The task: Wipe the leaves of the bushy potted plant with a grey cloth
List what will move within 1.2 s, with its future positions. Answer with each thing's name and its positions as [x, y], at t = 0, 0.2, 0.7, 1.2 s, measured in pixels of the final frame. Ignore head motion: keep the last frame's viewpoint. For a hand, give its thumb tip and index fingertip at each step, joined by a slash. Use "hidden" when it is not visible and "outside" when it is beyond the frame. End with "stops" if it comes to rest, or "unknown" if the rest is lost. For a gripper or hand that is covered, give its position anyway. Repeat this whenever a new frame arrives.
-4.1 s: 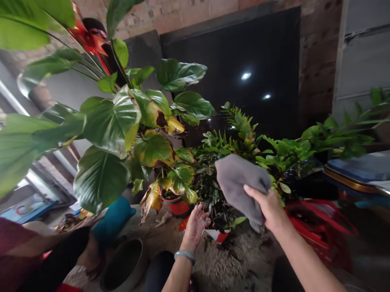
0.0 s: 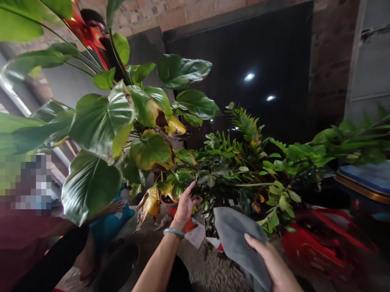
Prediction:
grey cloth: [240, 238] [254, 177] [221, 193] [202, 207]
left hand: [191, 186]/[195, 182] [190, 188]/[194, 185] [186, 199]/[189, 197] unknown
right hand: [245, 229]/[240, 232] [251, 186]/[250, 184] [224, 202]/[224, 198] [204, 214]/[205, 207]

